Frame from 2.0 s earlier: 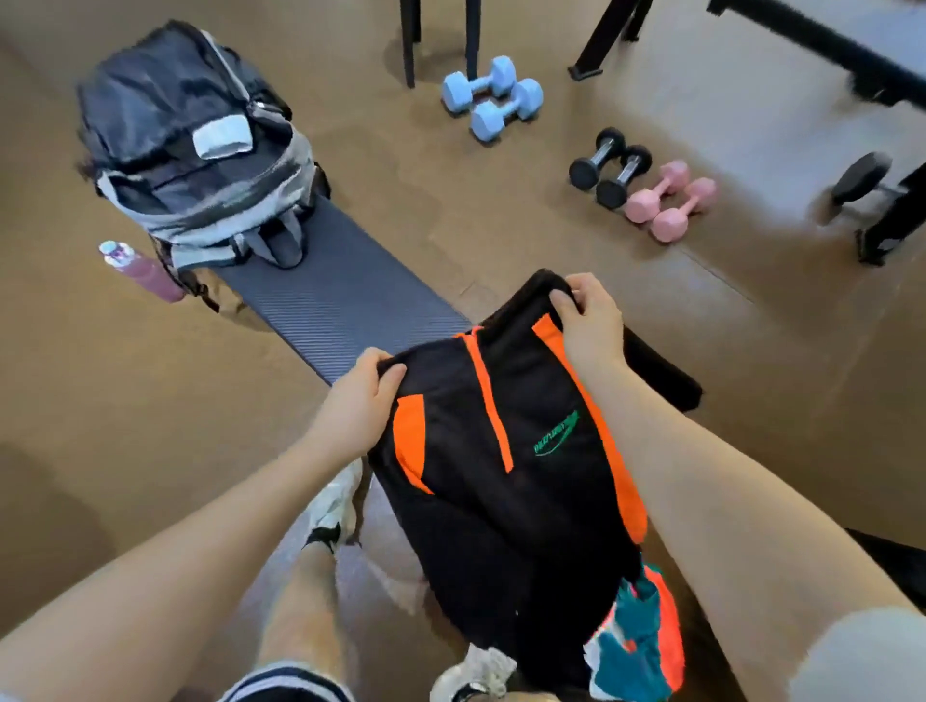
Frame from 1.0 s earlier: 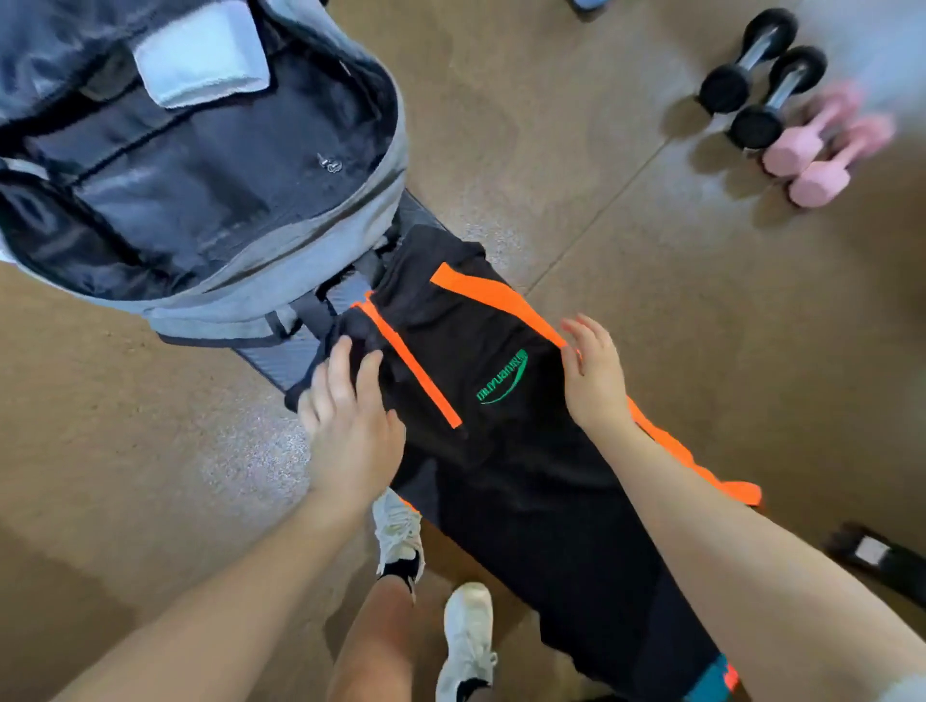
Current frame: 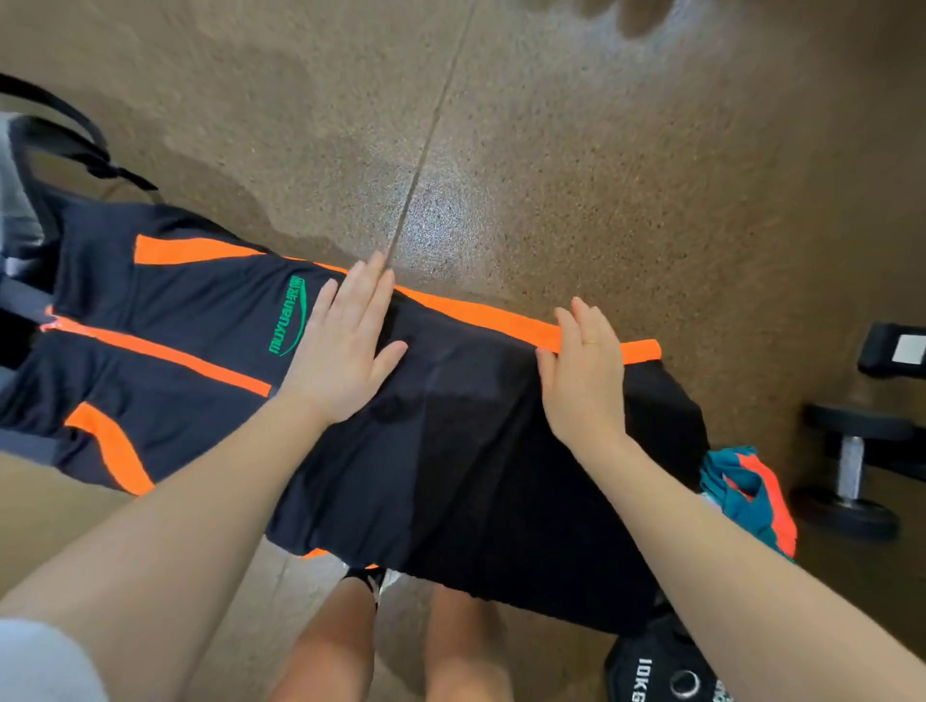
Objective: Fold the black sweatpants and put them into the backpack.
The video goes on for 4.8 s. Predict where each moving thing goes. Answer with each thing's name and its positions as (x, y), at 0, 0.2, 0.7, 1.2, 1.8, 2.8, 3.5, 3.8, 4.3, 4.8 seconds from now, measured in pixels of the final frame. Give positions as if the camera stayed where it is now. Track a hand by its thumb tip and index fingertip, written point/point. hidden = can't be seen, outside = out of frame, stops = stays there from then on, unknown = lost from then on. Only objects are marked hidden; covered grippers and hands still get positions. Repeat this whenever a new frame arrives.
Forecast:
black garment with orange stripes: (405, 427) (383, 408) (343, 419) (336, 409) (341, 424) (366, 415) (363, 415) (358, 423) (371, 444) (379, 441)
left hand: (400, 341)/(383, 276) (315, 423)/(285, 362) (145, 419)/(97, 337) (319, 548)/(336, 453) (462, 551)/(490, 489) (543, 354)/(540, 341) (508, 362)/(517, 317) (499, 521)/(508, 457) (505, 504)/(507, 433) (355, 497)/(335, 419)
right hand: (546, 349)/(560, 318) (381, 461)/(389, 392) (278, 478)/(308, 463) (430, 529)/(480, 491) (654, 592)/(647, 598) (712, 454)/(706, 445) (735, 439)/(703, 433) (648, 583)/(644, 577) (673, 582)/(694, 566) (443, 514)/(473, 458)

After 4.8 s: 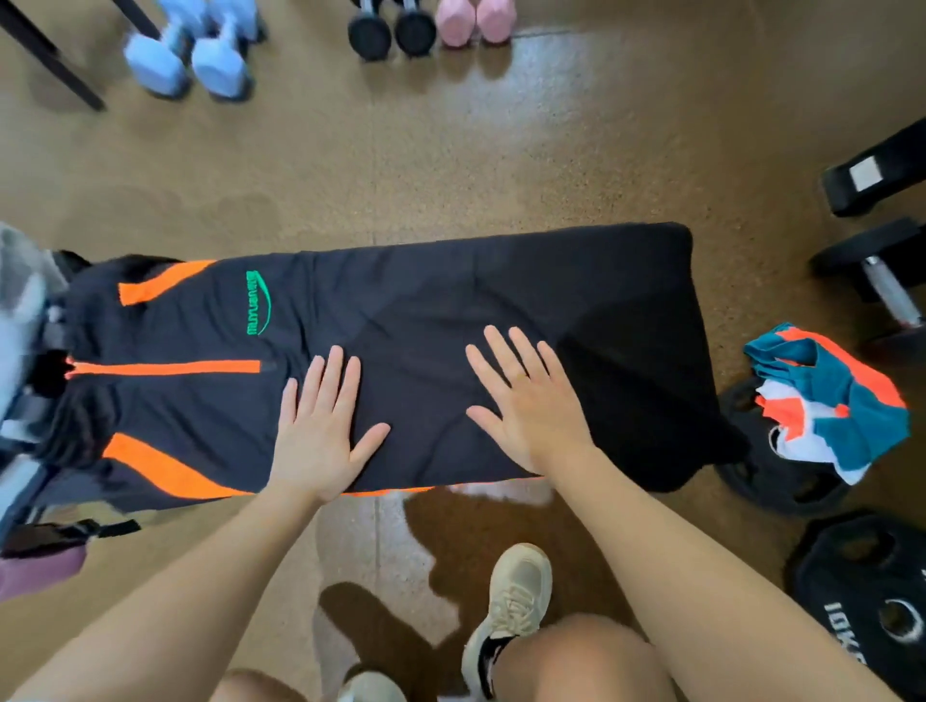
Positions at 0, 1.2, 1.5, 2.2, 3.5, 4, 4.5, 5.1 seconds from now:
black garment with orange stripes: (391, 362) (373, 417) (355, 420) (235, 547) (340, 399) (349, 397) (344, 410) (345, 410)
left hand: (386, 416)/(349, 368) (201, 489)/(181, 471) (264, 533)/(265, 511) (157, 576)/(183, 553) (169, 412)/(149, 401) (168, 438)/(125, 431) (302, 457)/(282, 376) (369, 453)/(389, 414)
right hand: (475, 406)/(486, 358) (311, 489)/(304, 445) (315, 492)/(304, 441) (162, 603)/(170, 583) (267, 329)/(312, 292) (342, 352)/(340, 332) (303, 470)/(331, 394) (460, 506)/(474, 486)

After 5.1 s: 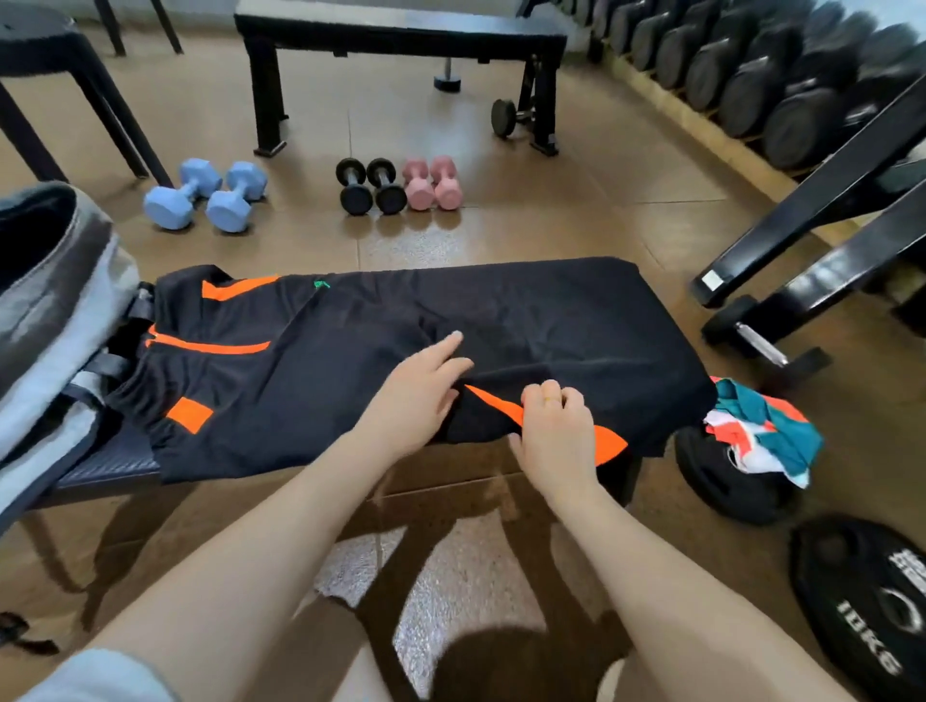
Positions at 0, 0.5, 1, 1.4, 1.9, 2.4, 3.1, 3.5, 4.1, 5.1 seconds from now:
black garment with orange stripes: (420, 362) (432, 363) (439, 355) (453, 350) (474, 346) (490, 338) (451, 351) (443, 359) (443, 348) (416, 359)
left hand: (450, 388)/(464, 354) (451, 373)/(446, 371) (464, 360)/(470, 342) (576, 369)/(531, 359) (604, 345)/(572, 318) (635, 361)/(569, 317) (447, 344)/(465, 331) (381, 327)/(382, 318) (315, 395)/(281, 401) (314, 315)/(280, 324)
right hand: (521, 460)/(535, 428) (624, 392)/(611, 391) (612, 334)/(611, 326) (676, 347)/(670, 344) (694, 331)/(677, 344) (721, 321)/(703, 316) (566, 327)/(553, 318) (553, 311)/(549, 307) (421, 403)/(439, 370) (379, 297)/(383, 300)

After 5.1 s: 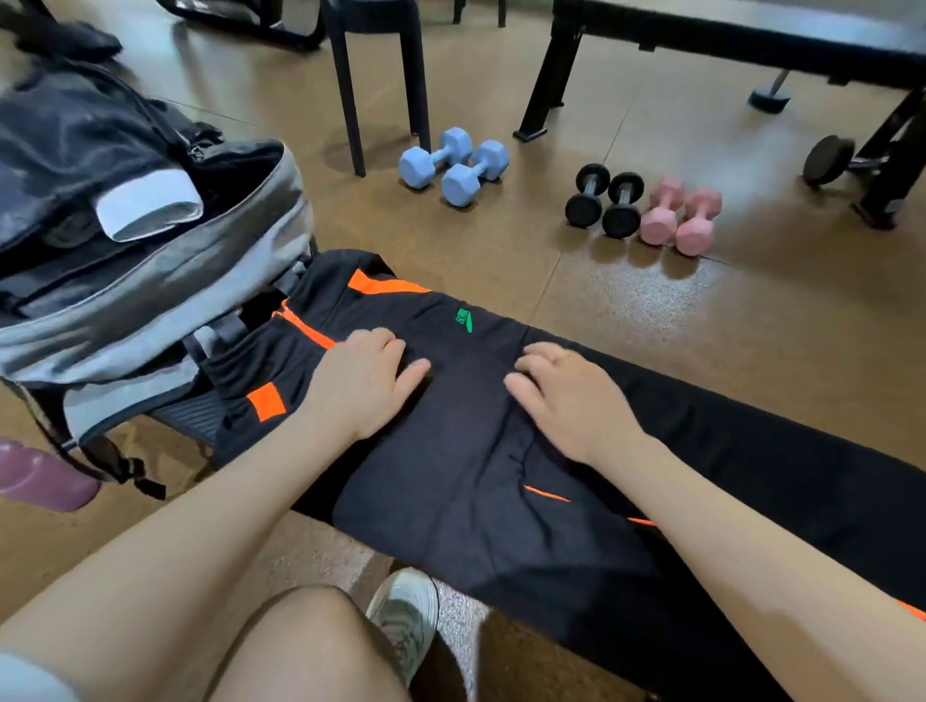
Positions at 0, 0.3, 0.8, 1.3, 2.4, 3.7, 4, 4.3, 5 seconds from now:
black garment with orange stripes: (514, 463) (506, 450) (482, 430) (471, 402) (515, 441) (530, 459) (540, 461) (537, 457) (548, 478)
left hand: (426, 358)/(399, 345) (444, 253)/(444, 251) (402, 310)/(393, 312) (442, 269)/(438, 268) (412, 279)/(410, 294) (416, 349)/(412, 324) (403, 369)/(394, 336) (578, 444)/(566, 394) (538, 438)/(550, 389)
right hand: (503, 375)/(517, 370) (509, 292)/(505, 293) (465, 276)/(465, 281) (465, 272)/(457, 263) (469, 347)/(473, 332) (488, 416)/(493, 377) (589, 420)/(586, 397) (697, 434)/(664, 414) (850, 488)/(817, 472)

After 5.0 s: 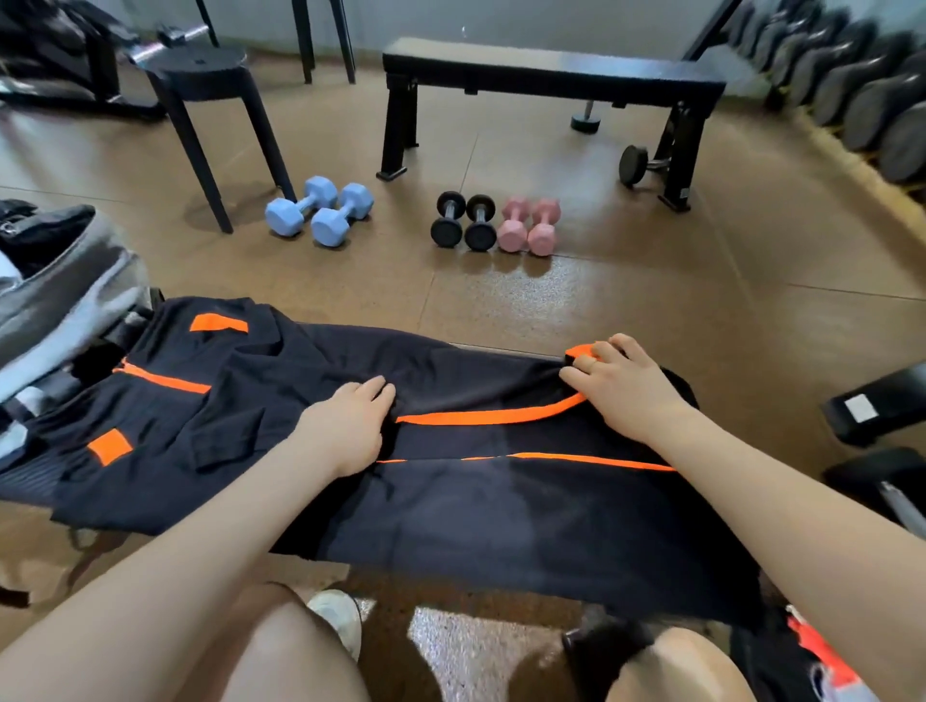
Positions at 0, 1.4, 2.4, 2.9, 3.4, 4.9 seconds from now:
black garment with orange stripes: (398, 449) (414, 443) (377, 450) (384, 434) (392, 430) (406, 438)
left hand: (379, 416)/(388, 375) (552, 369)/(551, 329) (447, 341)/(472, 325) (361, 316)/(361, 309) (246, 313)/(234, 332) (227, 380)/(212, 399)
right hand: (619, 395)/(598, 390) (749, 411)/(744, 410) (572, 369)/(558, 360) (514, 324)/(518, 319) (297, 387)/(297, 368) (344, 447)/(328, 430)

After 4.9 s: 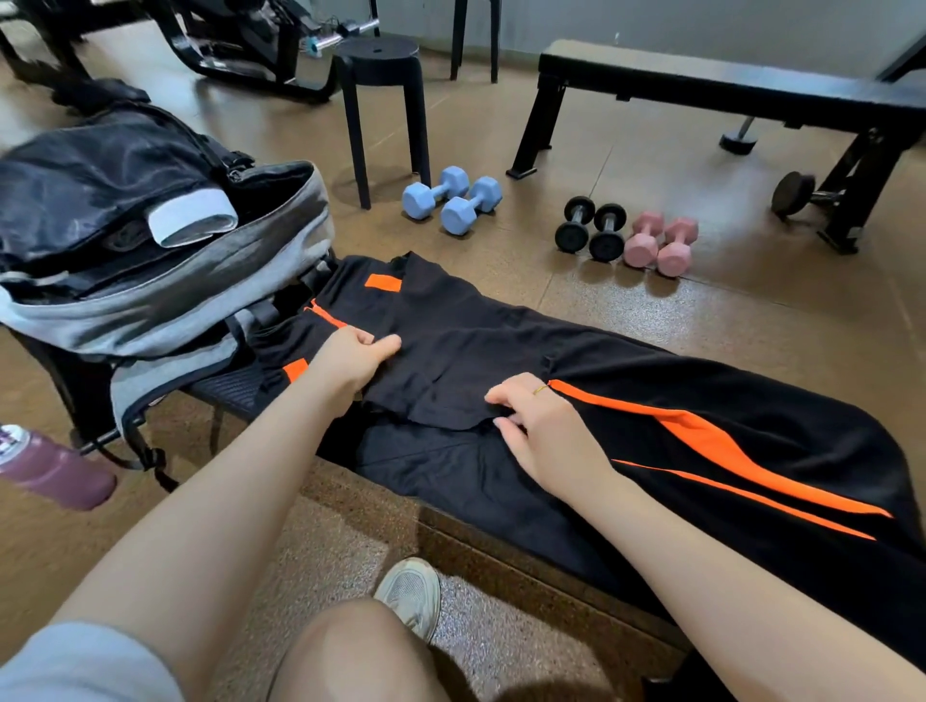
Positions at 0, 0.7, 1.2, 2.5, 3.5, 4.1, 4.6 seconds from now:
black garment with orange stripes: (557, 427) (543, 426) (542, 426) (548, 423) (601, 453) (648, 449) (578, 424)
left hand: (396, 335)/(382, 349) (549, 380)/(544, 342) (628, 389)/(629, 354) (763, 467)/(738, 384) outside (860, 478)/(883, 467) (792, 470)/(806, 456)
right hand: (499, 421)/(486, 401) (679, 420)/(652, 404) (725, 478)/(756, 436) (858, 492)/(873, 450) outside outside (922, 488)/(889, 486)

